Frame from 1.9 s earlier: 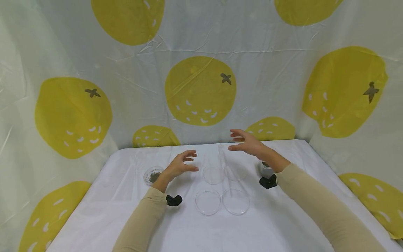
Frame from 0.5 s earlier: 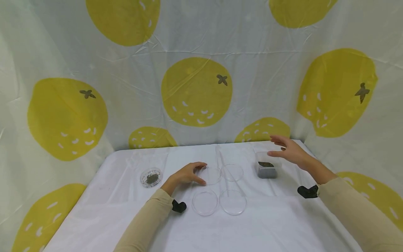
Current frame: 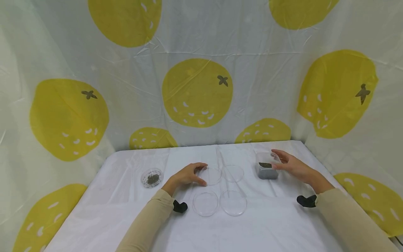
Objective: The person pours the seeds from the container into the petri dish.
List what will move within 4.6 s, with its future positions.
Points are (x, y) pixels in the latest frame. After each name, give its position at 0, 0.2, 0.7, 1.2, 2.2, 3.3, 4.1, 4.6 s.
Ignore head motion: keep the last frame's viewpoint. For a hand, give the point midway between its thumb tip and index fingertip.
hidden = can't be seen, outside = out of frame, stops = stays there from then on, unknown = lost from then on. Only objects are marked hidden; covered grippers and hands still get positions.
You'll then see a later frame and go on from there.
clear square plastic seed container: (267, 166) (267, 166) (266, 164) (261, 158) (240, 154) (226, 155) (217, 158) (216, 158)
right hand: (277, 159) (276, 162) (272, 158) (268, 154) (245, 151) (232, 153) (222, 157) (221, 159)

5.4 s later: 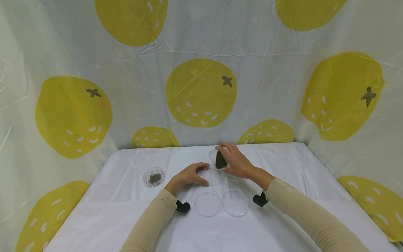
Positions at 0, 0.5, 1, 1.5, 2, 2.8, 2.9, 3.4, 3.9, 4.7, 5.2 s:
clear square plastic seed container: (219, 159) (219, 159) (219, 160) (219, 160) (220, 159) (220, 156) (220, 156) (220, 155) (221, 156) (222, 156) (227, 155)
right hand: (223, 159) (223, 159) (223, 160) (223, 160) (224, 159) (225, 154) (225, 153) (225, 152) (225, 151) (230, 150) (234, 150)

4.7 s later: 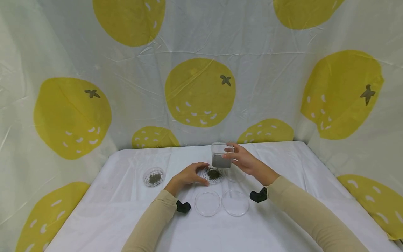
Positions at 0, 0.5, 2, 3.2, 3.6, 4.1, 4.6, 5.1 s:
clear square plastic seed container: (222, 155) (226, 155) (269, 153) (281, 156) stops
right hand: (229, 150) (234, 149) (275, 149) (288, 151) (290, 142) (273, 134) (249, 145) (244, 164)

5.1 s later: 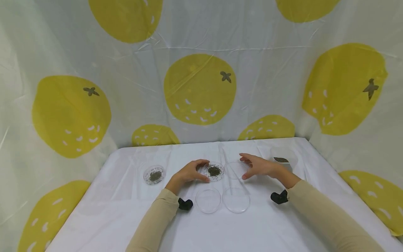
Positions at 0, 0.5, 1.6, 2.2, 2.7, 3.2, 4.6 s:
clear round petri dish lid: (236, 170) (236, 170) (216, 168) (213, 170) stops
left hand: (214, 171) (214, 171) (214, 172) (213, 171) (211, 170) (204, 165) (205, 202)
right hand: (245, 166) (242, 170) (219, 168) (220, 170) (221, 168) (232, 160) (294, 155)

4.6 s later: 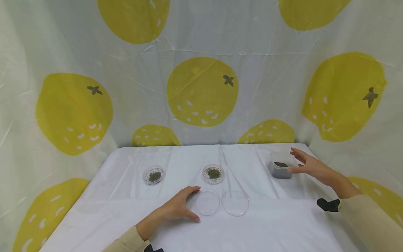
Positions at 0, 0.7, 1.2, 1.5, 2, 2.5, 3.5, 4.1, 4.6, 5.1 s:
clear square plastic seed container: (281, 165) (281, 166) (275, 161) (270, 160) (255, 161) (238, 169) (216, 179) (215, 182) stops
right hand: (295, 160) (290, 162) (283, 157) (278, 156) (262, 158) (245, 167) (222, 179) stops

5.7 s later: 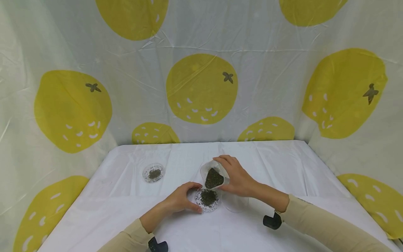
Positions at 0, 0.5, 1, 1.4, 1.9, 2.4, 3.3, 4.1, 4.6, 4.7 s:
clear square plastic seed container: (214, 176) (215, 173) (215, 173) (221, 171) (252, 168) (275, 171) (283, 174) stops
right hand: (219, 175) (220, 171) (222, 167) (229, 165) (260, 164) (283, 167) (292, 165) (269, 163) (252, 176) (250, 177)

